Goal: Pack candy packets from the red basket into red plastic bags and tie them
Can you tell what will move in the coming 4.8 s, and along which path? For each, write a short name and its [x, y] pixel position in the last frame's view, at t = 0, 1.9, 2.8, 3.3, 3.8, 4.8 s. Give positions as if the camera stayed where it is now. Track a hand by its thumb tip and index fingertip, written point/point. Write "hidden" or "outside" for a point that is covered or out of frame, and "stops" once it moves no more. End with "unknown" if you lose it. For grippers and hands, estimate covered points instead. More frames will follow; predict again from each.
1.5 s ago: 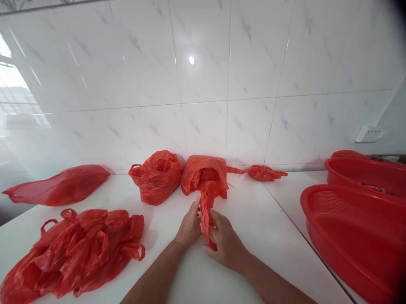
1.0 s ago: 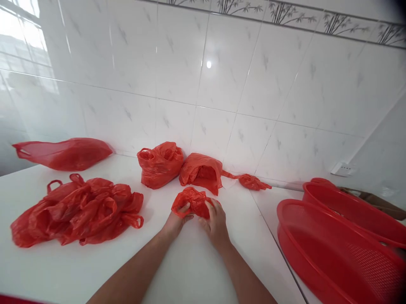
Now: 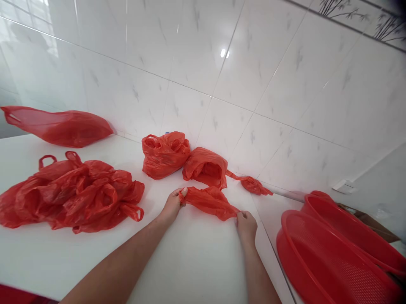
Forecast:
red plastic bag: [209, 202] [222, 187] [218, 216] [218, 215] [211, 211] [221, 216]
right hand: [238, 214]/[238, 214] [258, 215]/[249, 208] [252, 213]/[250, 212] [254, 207]/[252, 207] [232, 210]/[227, 211] [234, 200]/[234, 191]

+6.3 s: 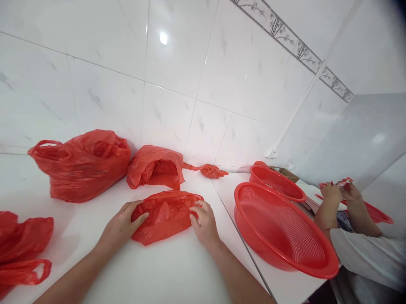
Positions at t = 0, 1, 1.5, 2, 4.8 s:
red plastic basket: [282, 230] [282, 230] [282, 230] [282, 230] [278, 190]
red plastic basket: [277, 183] [277, 183] hidden hidden [221, 216]

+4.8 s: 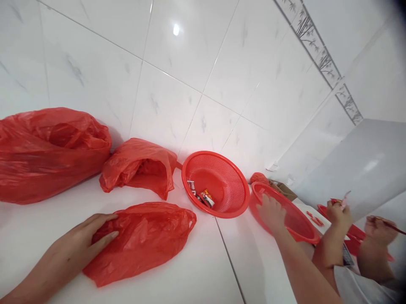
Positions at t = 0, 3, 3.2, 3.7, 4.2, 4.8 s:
red plastic bag: [143, 240] [145, 236] [142, 237] [133, 243] [134, 238] [144, 232]
bunch of candy packets: [203, 197] [241, 242] [245, 218] [147, 217] [142, 228] [142, 228]
left hand: [114, 229]/[116, 218] [112, 233]/[117, 216] [111, 235]/[117, 216] stops
right hand: [256, 199]/[260, 192] [236, 248]/[237, 250] [242, 223]/[241, 222] [159, 226]/[152, 235] [162, 225]/[148, 216] unknown

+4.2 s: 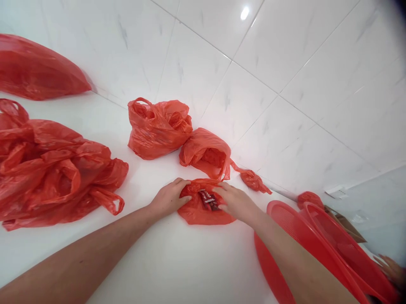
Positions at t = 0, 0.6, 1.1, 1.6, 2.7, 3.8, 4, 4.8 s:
red plastic bag: [203, 204] [210, 203] [209, 203] [210, 203] [208, 203] [211, 203] stops
bunch of candy packets: hidden hidden hidden [290, 256] [221, 203] [217, 207] [217, 207] [214, 206]
left hand: [190, 196]/[193, 184] [189, 196]/[192, 184] [190, 194]/[191, 183] [190, 195]/[191, 184] [189, 194]/[191, 183] [188, 191]/[191, 177] [188, 192]/[193, 178] [203, 214]/[213, 213]

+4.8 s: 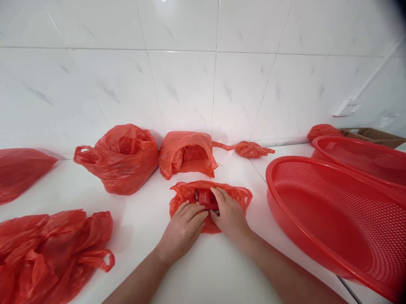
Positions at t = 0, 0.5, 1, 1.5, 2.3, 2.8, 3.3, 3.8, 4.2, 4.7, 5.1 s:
bunch of candy packets: [203, 200] [203, 200] [208, 202] [197, 197] [195, 195] [195, 198] [194, 202] [194, 203] [196, 208] [198, 210] [199, 214]
bunch of candy packets: [213, 203] [216, 207] [221, 203] [215, 201] [215, 201] [220, 202] [212, 203] [213, 203] [212, 203] [218, 204] [220, 212]
left hand: [200, 221]/[209, 214] [201, 223]/[208, 222] [199, 203]/[210, 196] [190, 197]/[196, 192] [189, 196]/[192, 190] [214, 211]/[213, 194] [186, 189]/[188, 186] [188, 191]/[191, 188] [189, 196]/[193, 189] [192, 202]/[200, 200] [191, 206]/[201, 204]
right hand: [214, 209]/[212, 189] [224, 199]/[220, 192] [228, 195]/[223, 190] [230, 194]/[224, 187] [230, 196]/[224, 184] [228, 198]/[220, 188] [227, 197]/[220, 190] [227, 196]/[220, 193] [228, 196]/[221, 191] [225, 214]/[225, 214] [237, 228]/[229, 234]

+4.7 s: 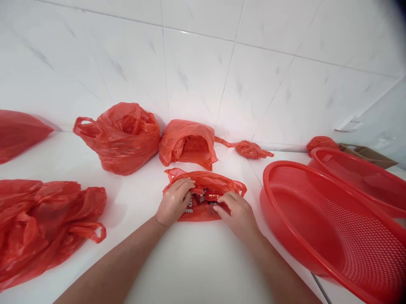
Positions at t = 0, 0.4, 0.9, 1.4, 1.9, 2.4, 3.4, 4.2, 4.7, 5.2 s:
red plastic bag: [204, 195] [204, 197] [205, 200] [203, 197] [203, 194] [201, 195] [202, 199] [197, 198] [195, 189] [198, 171]
bunch of candy packets: [192, 198] [193, 202] [195, 205] [191, 205] [197, 200] [203, 196] [200, 200] [183, 202] hidden hidden
bunch of candy packets: [212, 196] [213, 204] [213, 204] [214, 205] [215, 202] [214, 201] [219, 199] [199, 198] hidden hidden
left hand: [188, 190]/[195, 189] [186, 193]/[196, 193] [197, 205]/[199, 202] [193, 207]/[196, 195] [207, 205]/[210, 203] [208, 199]/[201, 199] [196, 203]/[198, 203] [169, 197]/[158, 181] [150, 180]/[150, 166] [140, 126]/[139, 103]
right hand: [218, 206]/[218, 206] [227, 220]/[219, 224] [223, 217]/[217, 218] [212, 216]/[208, 201] [223, 208]/[211, 203] [226, 209]/[212, 201] [214, 201]/[219, 200] [228, 192]/[237, 179] [238, 181]/[241, 168] [263, 144]/[263, 133]

